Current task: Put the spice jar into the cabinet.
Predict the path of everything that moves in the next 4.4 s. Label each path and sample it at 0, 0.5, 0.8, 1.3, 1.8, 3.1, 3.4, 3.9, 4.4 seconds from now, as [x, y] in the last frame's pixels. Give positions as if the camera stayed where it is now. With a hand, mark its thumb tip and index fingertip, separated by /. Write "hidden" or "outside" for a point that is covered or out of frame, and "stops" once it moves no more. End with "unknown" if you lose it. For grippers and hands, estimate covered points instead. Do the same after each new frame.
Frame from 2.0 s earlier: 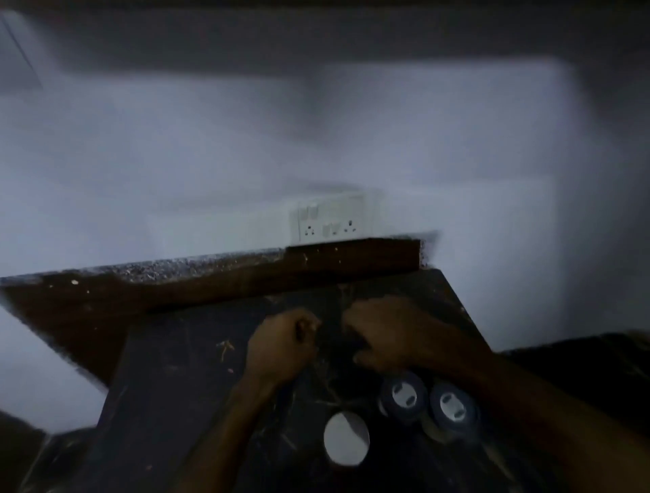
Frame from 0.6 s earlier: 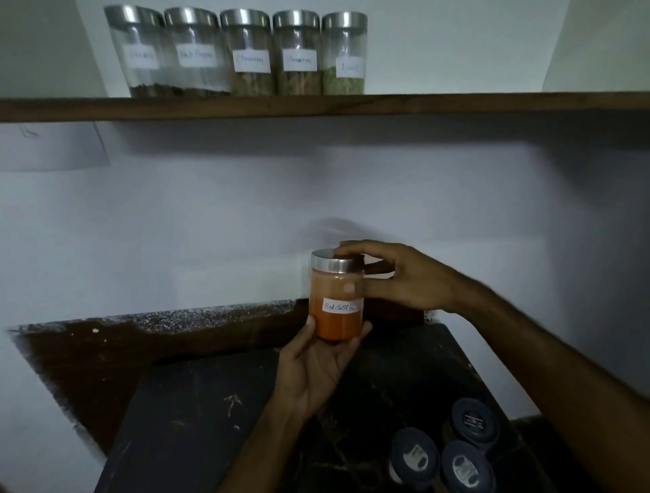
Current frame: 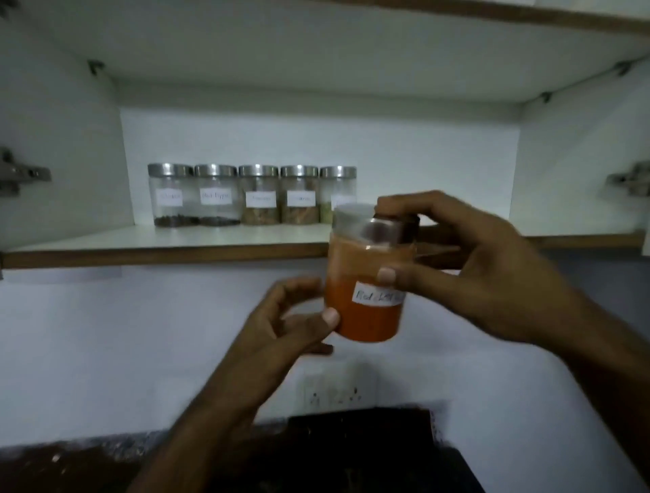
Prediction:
steel-lidded red chilli powder jar: [370, 272] [401, 184] [393, 194] [381, 195] [377, 196] hidden hidden hidden [377, 194]
grey-lidded black pepper jar: outside outside outside outside outside outside outside outside [450, 446]
left hand: [337, 312]/[329, 281] [363, 170]/[356, 134] [347, 177]/[347, 141] [332, 190]/[342, 162] [327, 194]/[343, 159] [411, 474]/[413, 440] outside outside [425, 460]/[444, 444]
right hand: [394, 272]/[382, 209] [403, 174]/[402, 143] [394, 185]/[393, 162] [381, 187]/[380, 167] [378, 188]/[378, 168] [440, 484]/[436, 433] outside outside [470, 412]/[451, 391]

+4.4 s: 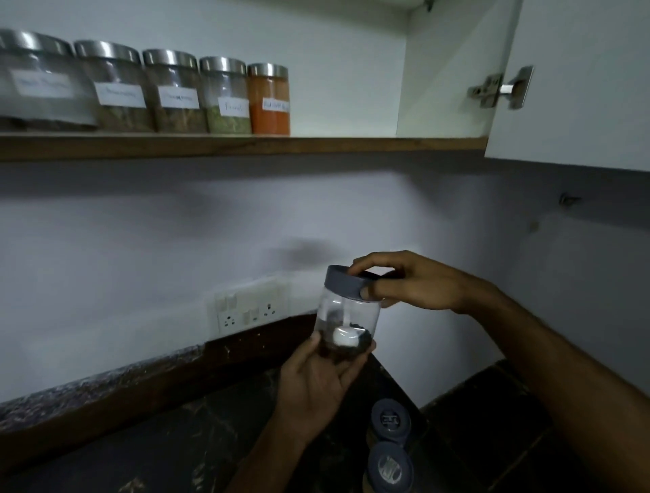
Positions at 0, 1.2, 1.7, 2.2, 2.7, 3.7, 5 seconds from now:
grey-lidded black pepper jar: [347, 313] [361, 211] [386, 57] [343, 96] [321, 100] hidden hidden
left hand: [330, 335]/[345, 323] [381, 271]/[351, 229] [357, 103]/[336, 85] [286, 92]/[284, 65] [280, 85]/[271, 80] [395, 67]/[383, 38] [358, 451]/[364, 450]
right hand: [363, 289]/[349, 276] [370, 204]/[374, 183] [362, 47]/[373, 31] [324, 88]/[329, 76] [317, 91]/[314, 82] [408, 72]/[406, 71] [381, 490]/[392, 460]

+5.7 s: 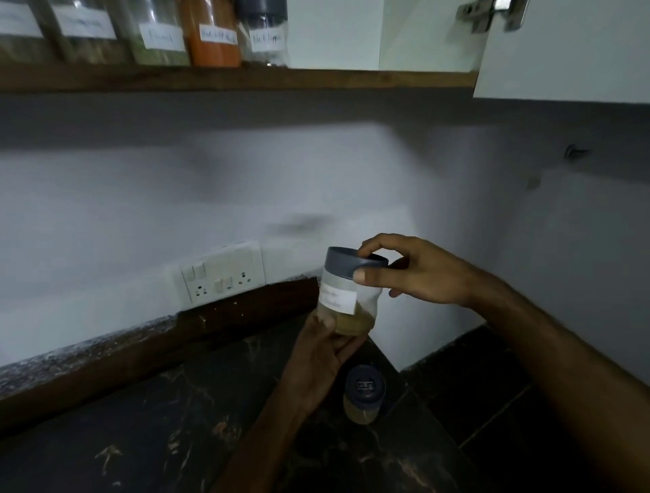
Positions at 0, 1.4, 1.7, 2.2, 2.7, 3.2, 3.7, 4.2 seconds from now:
grey-lidded coriander powder jar: [350, 292] [367, 10] [353, 24] [328, 36] [314, 37] [315, 40] [313, 33] [313, 33]
left hand: [343, 320]/[344, 298] outside outside [265, 21]/[269, 6] [262, 20]/[266, 8] [272, 19]/[268, 9] [372, 81]/[380, 67] [345, 394]/[350, 392]
right hand: [360, 275]/[357, 260] outside [352, 8]/outside [332, 22]/[327, 7] [315, 26]/[313, 11] [315, 29]/[311, 4] [391, 19]/[407, 10] [363, 390]/[363, 357]

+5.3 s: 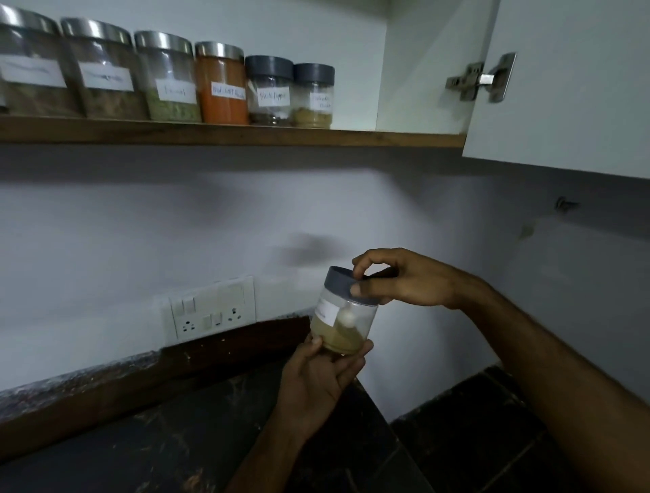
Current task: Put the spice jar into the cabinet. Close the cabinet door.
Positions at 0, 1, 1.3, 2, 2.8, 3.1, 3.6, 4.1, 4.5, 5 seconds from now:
grey-lidded garam masala jar: [344, 311] [355, 206] [412, 57] [380, 95] [355, 102] [353, 102] [352, 105] [370, 93] stops
wood-veneer cabinet door with white inner face: [564, 83] [564, 83] [564, 83] [564, 83] [564, 83] [564, 83] [564, 83] [564, 83] [564, 83] outside
left hand: [334, 337]/[340, 318] [363, 253]/[334, 217] [386, 142]/[357, 62] [285, 80]/[284, 45] [270, 70]/[269, 76] [270, 70]/[269, 76] [273, 70]/[269, 61] [390, 83]/[374, 26] [589, 101]/[562, 24] outside
right hand: [353, 286]/[353, 281] [355, 184]/[369, 165] [415, 33]/[426, 23] [372, 79]/[377, 72] [356, 87]/[356, 80] [354, 87]/[354, 80] [349, 87]/[353, 72] [408, 101]/[427, 53] outside outside

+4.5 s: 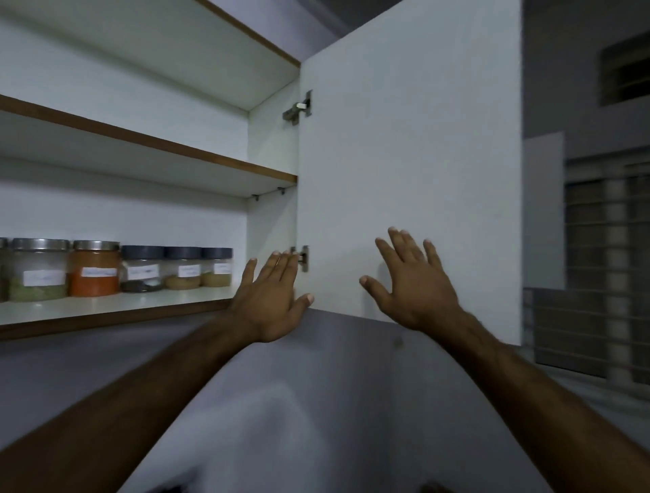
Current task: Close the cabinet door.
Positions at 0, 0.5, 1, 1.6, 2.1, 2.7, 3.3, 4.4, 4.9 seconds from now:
wood-veneer cabinet door with white inner face: [406, 173] [403, 168] [417, 155] [265, 150] [219, 165] [205, 169] stops
left hand: [308, 289]/[293, 250] [455, 286]/[425, 238] [424, 262]/[409, 244] [153, 278]/[155, 214] [64, 340]/[72, 268] [45, 375]/[74, 296] unknown
right hand: [365, 272]/[380, 234] [494, 247]/[504, 199] [465, 233]/[475, 181] [194, 297]/[198, 241] [135, 337]/[122, 281] [96, 374]/[106, 302] unknown

